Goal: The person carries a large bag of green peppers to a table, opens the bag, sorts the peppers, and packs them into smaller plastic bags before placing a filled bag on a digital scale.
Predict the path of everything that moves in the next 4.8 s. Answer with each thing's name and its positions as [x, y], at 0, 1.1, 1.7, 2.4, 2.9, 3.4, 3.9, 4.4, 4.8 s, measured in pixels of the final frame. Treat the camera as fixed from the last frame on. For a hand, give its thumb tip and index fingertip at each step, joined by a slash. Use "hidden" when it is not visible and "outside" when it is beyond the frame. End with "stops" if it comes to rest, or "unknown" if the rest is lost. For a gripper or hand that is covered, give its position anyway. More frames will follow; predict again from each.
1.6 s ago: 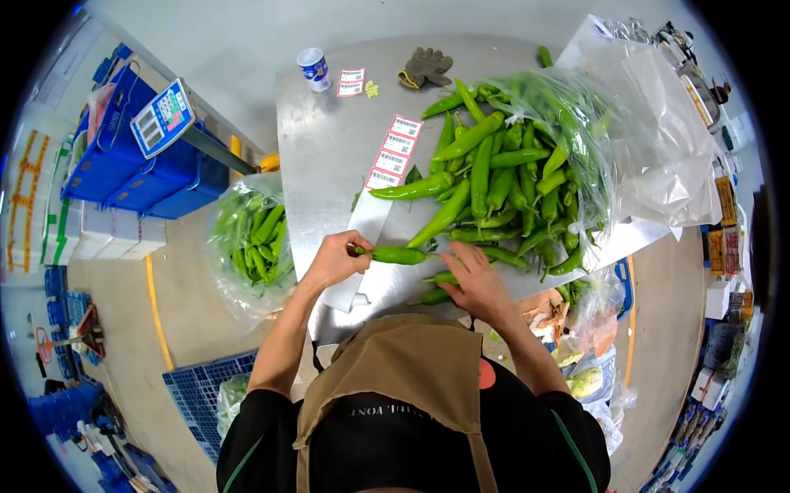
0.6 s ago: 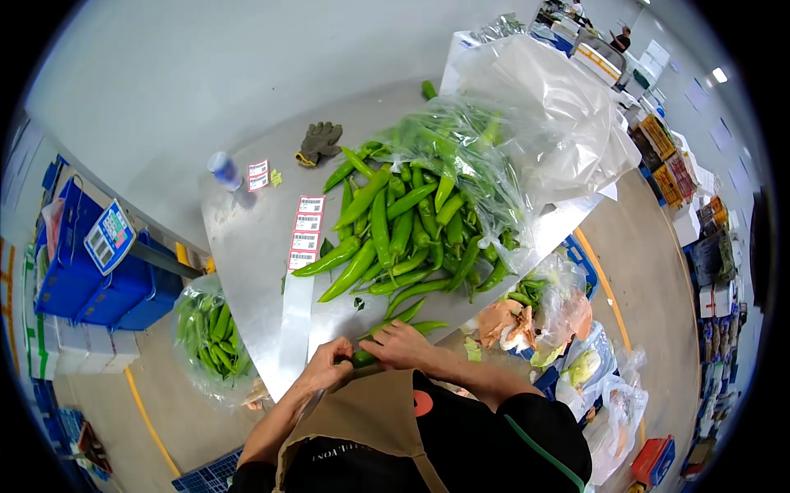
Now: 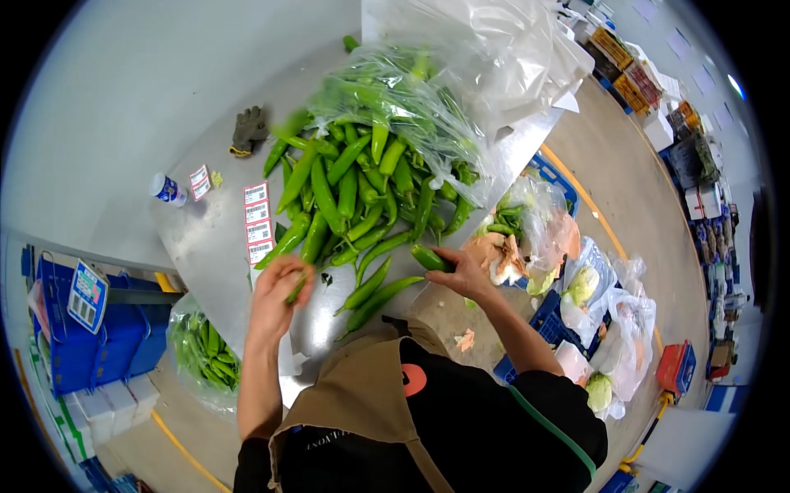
short broken green pepper: [431, 259] [325, 301] [334, 309] stops
pair of long light green peppers: [301, 238] [301, 238] [307, 233] [211, 358] [210, 363] hidden hidden hidden hidden
small bunch of dark green peppers: [374, 293] [358, 304] [324, 196] [304, 209] [300, 226] [200, 320] [172, 343] hidden hidden
left hand: [297, 274]/[301, 266] [321, 303]/[306, 301] [307, 262]/[285, 230] [225, 370]/[221, 365] [197, 365]/[206, 369] [151, 363]/[152, 356] [136, 369]/[139, 364] [160, 368]/[166, 366] [264, 222]/[253, 213]
right hand: [428, 276]/[426, 250] [380, 293]/[354, 280] [336, 215]/[345, 179] [334, 222]/[316, 186] [321, 243]/[315, 208] [222, 341]/[209, 305] [180, 357]/[183, 344] [275, 220]/[271, 199] [340, 202]/[371, 172]

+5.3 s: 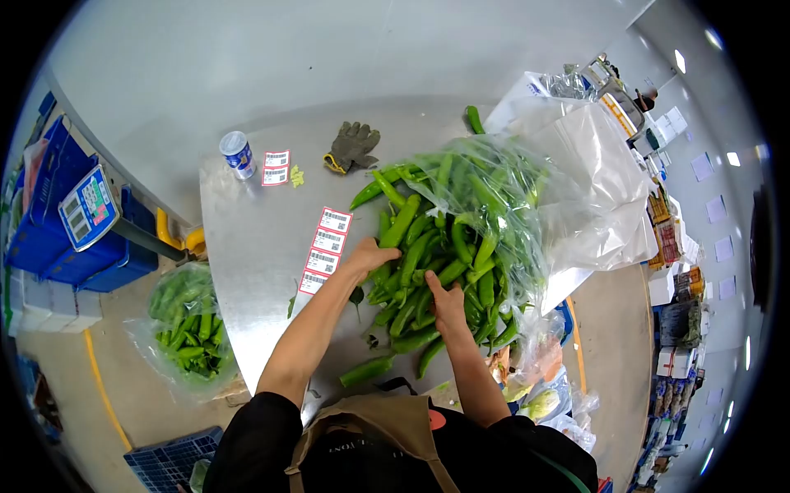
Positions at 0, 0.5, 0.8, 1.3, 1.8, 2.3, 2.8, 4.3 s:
large bunch of green peppers: [417, 253] [409, 254] [408, 245] [405, 282] [421, 309] [228, 351] [187, 363] [181, 331]
left hand: [400, 252]/[393, 248] [405, 261]/[390, 246] [413, 266]/[409, 247] [397, 324]/[388, 298] [406, 375]/[387, 332] [244, 401]/[227, 387] [186, 375]/[185, 374] [117, 365]/[116, 364]
right hand: [432, 271]/[440, 270] [423, 260]/[434, 265] [412, 269]/[410, 265] [411, 315]/[409, 302] [418, 361]/[422, 335] [239, 391]/[229, 365] [182, 367]/[182, 361] [164, 336]/[155, 305]

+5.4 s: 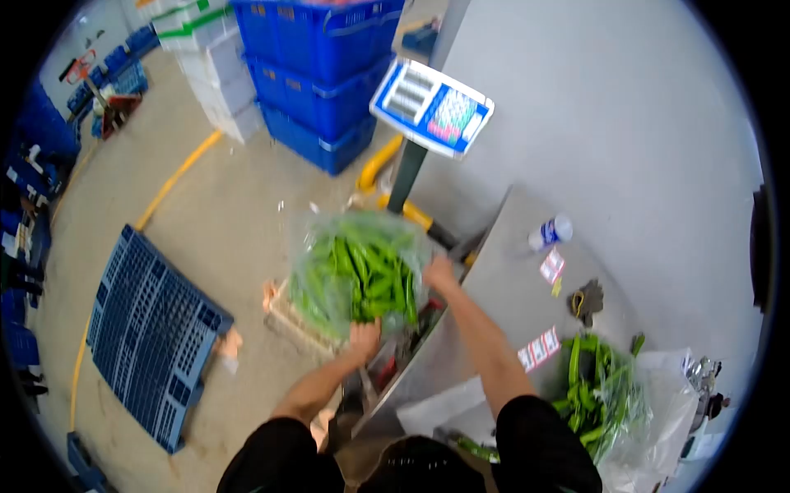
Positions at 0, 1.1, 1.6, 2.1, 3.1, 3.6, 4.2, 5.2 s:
handful of green peppers: hidden [542, 423] [546, 423] [553, 438] [420, 368] [384, 280] hidden hidden
left hand: [376, 335]/[377, 322] [428, 375]/[434, 360] [538, 427]/[541, 406] [540, 452]/[543, 433] [408, 382]/[410, 369] [325, 308]/[323, 298] [318, 303]/[317, 290] [312, 304]/[311, 297]
right hand: [428, 269]/[430, 265] [542, 445]/[553, 443] [548, 437]/[539, 439] [555, 439]/[544, 434] [430, 342]/[420, 338] [384, 295]/[399, 295] [421, 294]/[421, 281] [550, 414]/[560, 406]

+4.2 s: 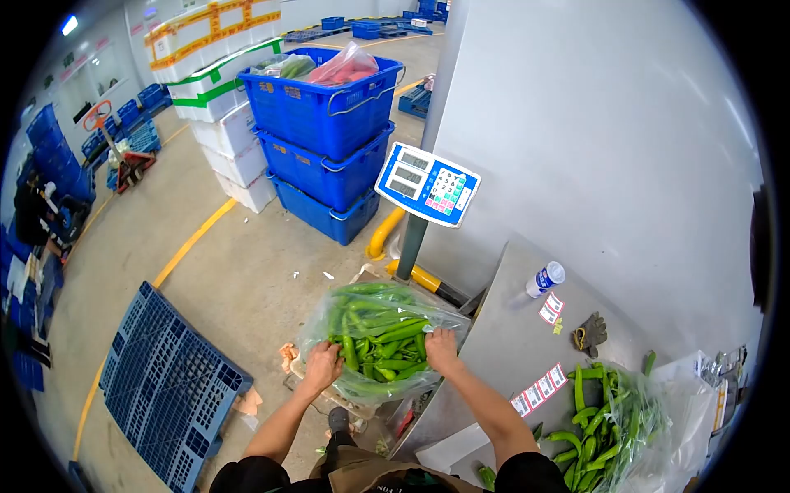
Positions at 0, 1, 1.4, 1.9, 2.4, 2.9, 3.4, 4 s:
curved green pepper: [565, 439] [569, 435] [538, 394] [417, 342] hidden hidden hidden hidden
left hand: [341, 360]/[339, 350] [334, 362]/[333, 356] [332, 371]/[334, 364] [332, 387]/[331, 370] [357, 346]/[355, 346] [344, 305]/[352, 307] [403, 306]/[418, 310] [316, 304]/[326, 310]
right hand: [432, 348]/[431, 337] [563, 441]/[572, 432] [537, 406]/[546, 390] [418, 355]/[419, 333] [433, 341]/[423, 322] [442, 300]/[439, 286] [418, 304]/[416, 306] [336, 373]/[351, 351]

